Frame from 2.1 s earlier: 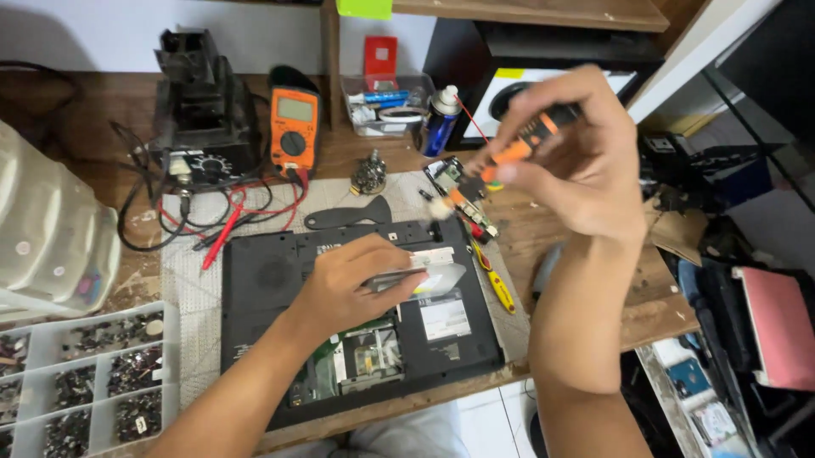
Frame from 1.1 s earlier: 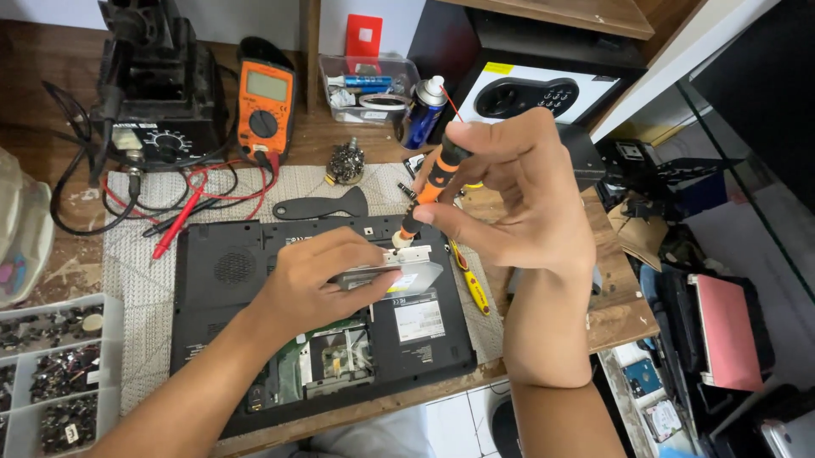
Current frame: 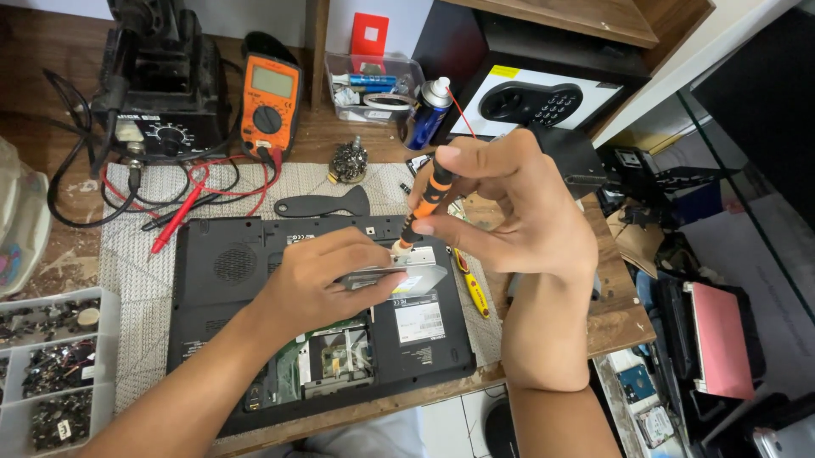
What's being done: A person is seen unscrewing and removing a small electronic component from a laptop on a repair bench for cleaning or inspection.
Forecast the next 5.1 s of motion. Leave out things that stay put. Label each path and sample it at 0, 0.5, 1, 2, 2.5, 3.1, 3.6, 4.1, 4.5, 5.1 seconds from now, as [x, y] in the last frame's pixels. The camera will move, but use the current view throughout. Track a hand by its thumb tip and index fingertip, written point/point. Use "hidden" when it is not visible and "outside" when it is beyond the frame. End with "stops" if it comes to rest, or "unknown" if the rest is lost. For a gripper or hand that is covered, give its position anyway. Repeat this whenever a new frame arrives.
orange and black precision screwdriver: [425, 207] [426, 219] [414, 216] [421, 233] [428, 218] [429, 223] [441, 219] [431, 224] [429, 233] [426, 230]
right hand: [418, 223]/[439, 159] [440, 225]/[449, 183] [405, 244]/[417, 163] [426, 250]/[453, 197] [400, 252]/[454, 180] [396, 258]/[476, 192] [404, 249]/[488, 185] [414, 249]/[473, 194] [419, 253]/[461, 211] [410, 251]/[463, 209]

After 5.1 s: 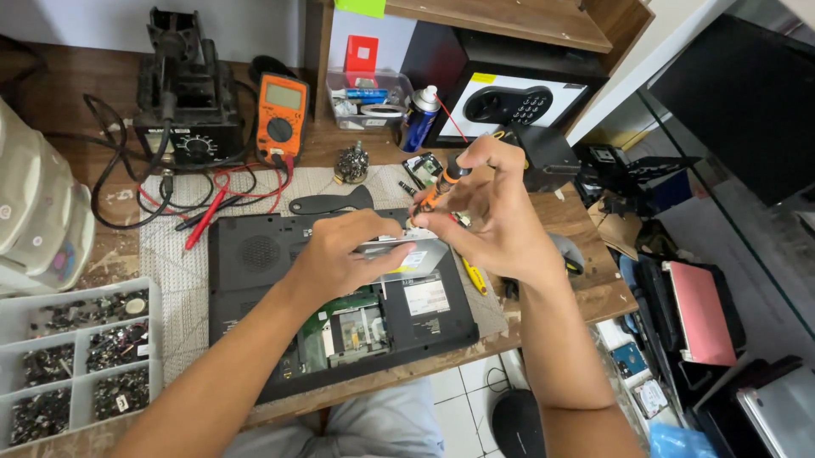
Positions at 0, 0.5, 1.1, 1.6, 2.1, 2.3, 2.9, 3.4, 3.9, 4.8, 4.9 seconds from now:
orange and black precision screwdriver: [436, 192] [436, 195] [438, 203] [433, 203] [440, 205] [435, 213] [434, 209] [441, 207] [440, 203] [459, 173] [457, 166]
right hand: [423, 214]/[464, 169] [415, 218]/[458, 172] [406, 216]/[464, 175] [409, 224]/[453, 173] [432, 229]/[464, 179] [424, 233]/[462, 184] [418, 234]/[459, 181] [415, 233]/[466, 177] [414, 232]/[469, 173] [429, 195]/[489, 136] [442, 169]/[502, 112]

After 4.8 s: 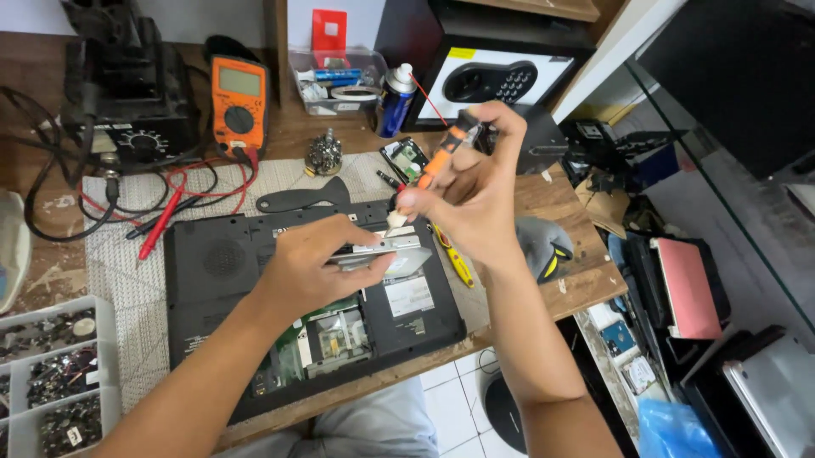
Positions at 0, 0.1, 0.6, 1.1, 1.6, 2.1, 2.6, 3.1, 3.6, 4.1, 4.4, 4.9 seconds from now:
orange and black precision screwdriver: [434, 167] [433, 157] [408, 158] [409, 160] [408, 166] [411, 164] [423, 170] [416, 179] [422, 189] [430, 181] [426, 187] [424, 186]
silver laptop optical drive: [379, 260] [379, 258] [376, 253] [378, 250] [376, 255] [373, 250] [369, 248] stops
left hand: [389, 258]/[373, 245] [384, 248]/[375, 243] [393, 249]/[375, 240] [388, 248]/[370, 241] [382, 249]/[376, 247] [374, 234]/[377, 239] [368, 215]/[361, 223] [371, 212]/[368, 204] [369, 204]/[366, 202] [362, 206]/[364, 208] [372, 208]/[364, 201] [359, 203]/[362, 203]
right hand: [401, 192]/[466, 123] [416, 161]/[481, 93] [396, 164]/[445, 109] [398, 168]/[447, 113] [402, 170]/[446, 113] [402, 170]/[448, 113] [411, 171]/[470, 134] [408, 187]/[464, 147] [399, 208]/[481, 169] [413, 195]/[492, 154] [407, 203]/[492, 169] [405, 198]/[486, 162]

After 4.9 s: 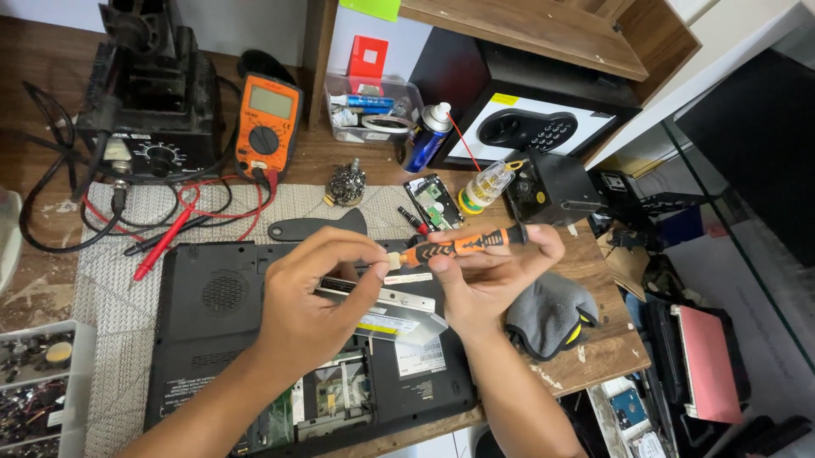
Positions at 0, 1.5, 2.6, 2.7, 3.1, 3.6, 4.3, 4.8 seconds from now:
orange and black precision screwdriver: [455, 247] [489, 228] [421, 237] [419, 236] [418, 237] [423, 253] [416, 241] [420, 249]
left hand: [382, 261]/[384, 261] [400, 287]/[382, 250] [415, 321]/[389, 293] [416, 318]/[389, 292] [417, 319]/[385, 295] [413, 318]/[386, 297] [413, 314]/[374, 297] [414, 318]/[386, 300]
right hand: [432, 258]/[528, 231] [493, 234]/[577, 194] [404, 275]/[443, 195] [400, 273]/[443, 196] [402, 274]/[439, 196] [426, 278]/[459, 225] [396, 270]/[458, 203] [398, 288]/[462, 224]

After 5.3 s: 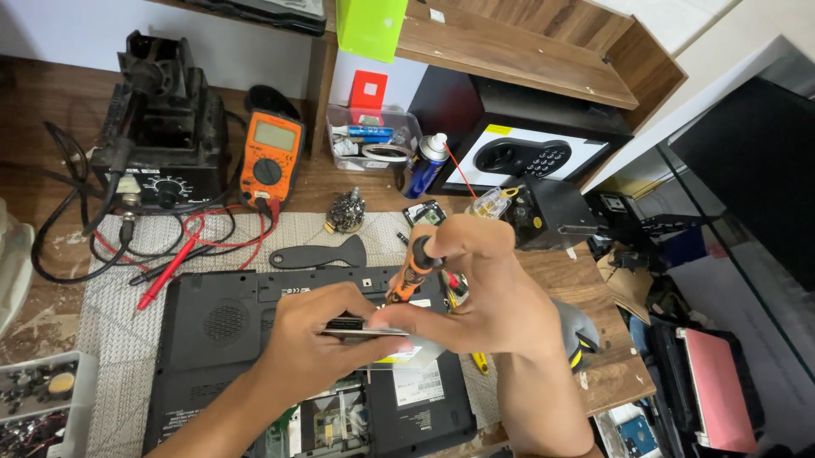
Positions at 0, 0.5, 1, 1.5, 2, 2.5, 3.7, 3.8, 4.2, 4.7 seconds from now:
orange and black precision screwdriver: [406, 281] [411, 286] [403, 290] [401, 295] [397, 289] [399, 305] [403, 294] [407, 301] [401, 276] [400, 284]
right hand: [378, 320]/[441, 255] [410, 302]/[442, 258] [395, 309]/[435, 269] [378, 318]/[430, 277] [373, 323]/[428, 256] [390, 342]/[421, 289] [398, 317]/[431, 265] [404, 312]/[443, 290] [382, 319]/[432, 248] [397, 311]/[432, 265]

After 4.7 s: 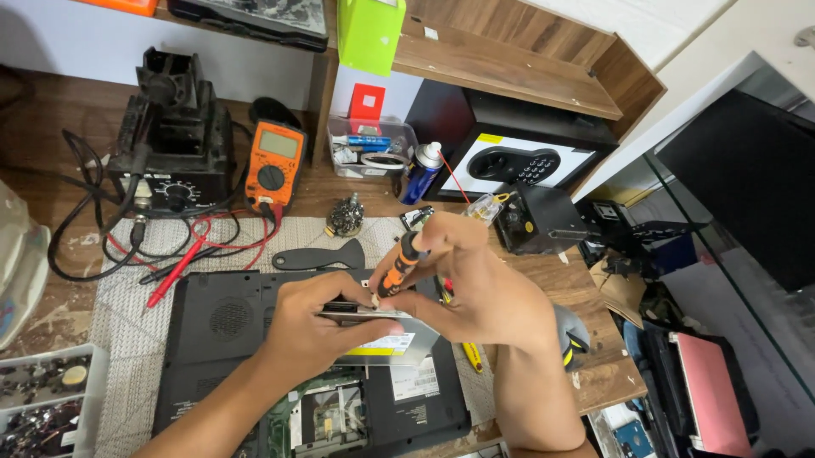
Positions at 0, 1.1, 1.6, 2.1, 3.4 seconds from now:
orange and black precision screwdriver: [395, 274] [444, 247] [432, 274] [415, 279] [400, 260]
left hand: [396, 330]/[373, 311] [398, 340]/[384, 330] [399, 343]/[382, 329] [397, 335]/[376, 332] [395, 343]/[363, 333]
right hand: [393, 299]/[424, 254] [430, 272]/[481, 209] [410, 304]/[466, 243] [410, 305]/[439, 245] [379, 301]/[430, 224]

